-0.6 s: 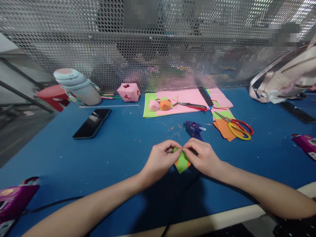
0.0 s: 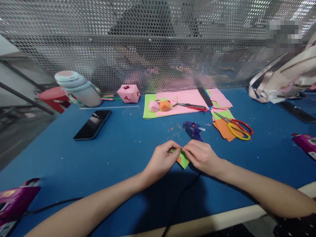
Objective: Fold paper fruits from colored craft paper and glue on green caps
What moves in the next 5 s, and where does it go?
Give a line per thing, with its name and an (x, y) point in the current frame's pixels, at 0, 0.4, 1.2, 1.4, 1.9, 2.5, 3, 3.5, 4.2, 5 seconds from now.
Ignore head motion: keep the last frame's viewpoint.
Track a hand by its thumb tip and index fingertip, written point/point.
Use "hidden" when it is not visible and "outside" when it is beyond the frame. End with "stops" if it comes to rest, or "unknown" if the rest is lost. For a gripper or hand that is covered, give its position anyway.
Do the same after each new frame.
orange and green paper fruit: (182, 159) (183, 156) (189, 99) (189, 102) (194, 107) (189, 99) (185, 104) (185, 107) (186, 107) (185, 110)
green folded paper cap: (174, 101) (174, 101) (174, 101) (174, 101) (175, 101) (175, 102) (174, 112) (174, 114) stops
left hand: (180, 150)/(182, 151) (179, 148)/(183, 148) (167, 115)/(172, 110) (168, 106)/(170, 111) (181, 101)/(180, 101) (174, 103)/(173, 105) (171, 109)/(172, 106) (172, 111)/(173, 108) (174, 113)/(174, 109) (174, 114)/(174, 111)
right hand: (186, 151)/(184, 153) (188, 151)/(182, 150) (194, 93)/(192, 101) (191, 97)/(192, 103) (197, 103)/(197, 107) (193, 97)/(188, 94) (192, 102)/(187, 99) (190, 104)/(190, 101) (190, 104)/(189, 99) (188, 107)/(187, 103)

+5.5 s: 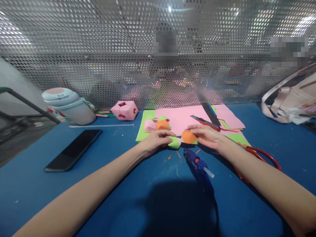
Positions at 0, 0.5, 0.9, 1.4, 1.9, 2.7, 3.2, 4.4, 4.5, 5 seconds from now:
orange and green paper fruit: (188, 137) (189, 137) (188, 137) (187, 138) (186, 137) (187, 133) (185, 132) (184, 131) (184, 130) (183, 124)
green folded paper cap: (174, 143) (174, 142) (173, 142) (174, 141) (176, 141) (177, 134) (175, 134) (174, 132) (174, 131) (172, 122)
left hand: (173, 140)/(175, 137) (173, 140)/(175, 136) (173, 139)/(175, 136) (174, 139)/(175, 134) (176, 138)/(176, 134) (177, 136)/(177, 128) (176, 136)/(176, 128) (176, 135)/(174, 125) (175, 135)/(173, 123) (171, 135)/(174, 133)
right hand: (191, 132)/(190, 128) (190, 132)/(189, 128) (190, 132)/(189, 128) (189, 131)/(188, 128) (186, 136)/(183, 131) (189, 129)/(186, 125) (185, 133)/(182, 127) (185, 133)/(182, 126) (186, 132)/(183, 125) (186, 128)/(186, 119)

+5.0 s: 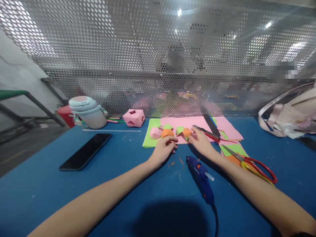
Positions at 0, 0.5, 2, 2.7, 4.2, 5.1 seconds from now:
orange and green paper fruit: (187, 133) (185, 133) (180, 131) stops
blue hot glue gun: (200, 177) (200, 177) (200, 174) (133, 170) (122, 155) (122, 155)
left hand: (175, 142)/(178, 141) (171, 138)/(165, 122) (163, 148)/(168, 143) unknown
right hand: (189, 136)/(189, 129) (188, 138)/(185, 128) (202, 188)/(206, 187) (129, 185)/(139, 183) (223, 145)/(223, 142) (240, 160)/(232, 154)

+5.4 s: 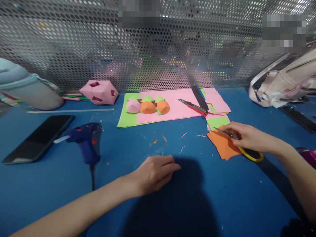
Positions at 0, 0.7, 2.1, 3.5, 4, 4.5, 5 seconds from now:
pink paper square: hidden (210, 121) (170, 145) (160, 129) (161, 139) (168, 151) (177, 154)
left hand: (171, 173)/(181, 170) (172, 172)/(181, 170) (166, 144)/(169, 140) (146, 127)/(145, 129) (145, 131)/(142, 134) (155, 139)/(155, 143) (151, 132)/(148, 139)
right hand: (235, 140)/(222, 134) (210, 122)/(213, 122) (180, 160)/(182, 165) (182, 158)/(178, 169) (190, 134)/(188, 130) (186, 131)/(180, 133) (183, 137)/(183, 140)

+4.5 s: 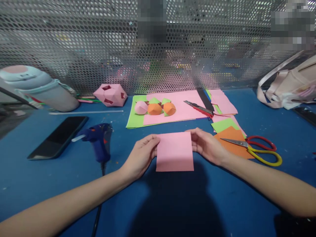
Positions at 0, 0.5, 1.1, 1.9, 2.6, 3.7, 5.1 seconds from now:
pink paper square: (175, 151) (183, 154) (175, 146) (178, 151) (181, 159) (181, 158) (180, 160)
left hand: (162, 139)/(162, 143) (158, 132)/(155, 139) (161, 136)/(165, 131) (168, 146)/(171, 141) (167, 150)/(171, 149) (162, 150)/(166, 151) (161, 149)/(166, 152)
right hand: (193, 132)/(186, 133) (190, 137)/(189, 141) (189, 142)/(191, 139) (195, 131)/(195, 133) (190, 151)/(186, 151) (193, 150)/(188, 150) (191, 166)/(187, 166)

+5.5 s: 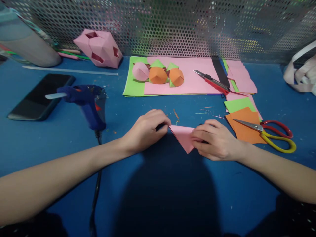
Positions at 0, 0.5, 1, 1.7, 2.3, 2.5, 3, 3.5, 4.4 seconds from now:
left hand: (165, 124)/(170, 127) (165, 123)/(170, 128) (164, 121)/(170, 123) (187, 169)/(185, 144) (177, 140)/(176, 126) (170, 128)/(176, 123) (181, 142)/(185, 143) (177, 162)/(190, 154) (176, 161)/(188, 154)
right hand: (198, 146)/(193, 145) (197, 147)/(193, 146) (197, 151)/(199, 150) (198, 154)/(196, 150) (197, 153)/(197, 150) (197, 151)/(196, 150) (197, 153)/(192, 149) (199, 154)/(194, 150) (201, 150)/(197, 150)

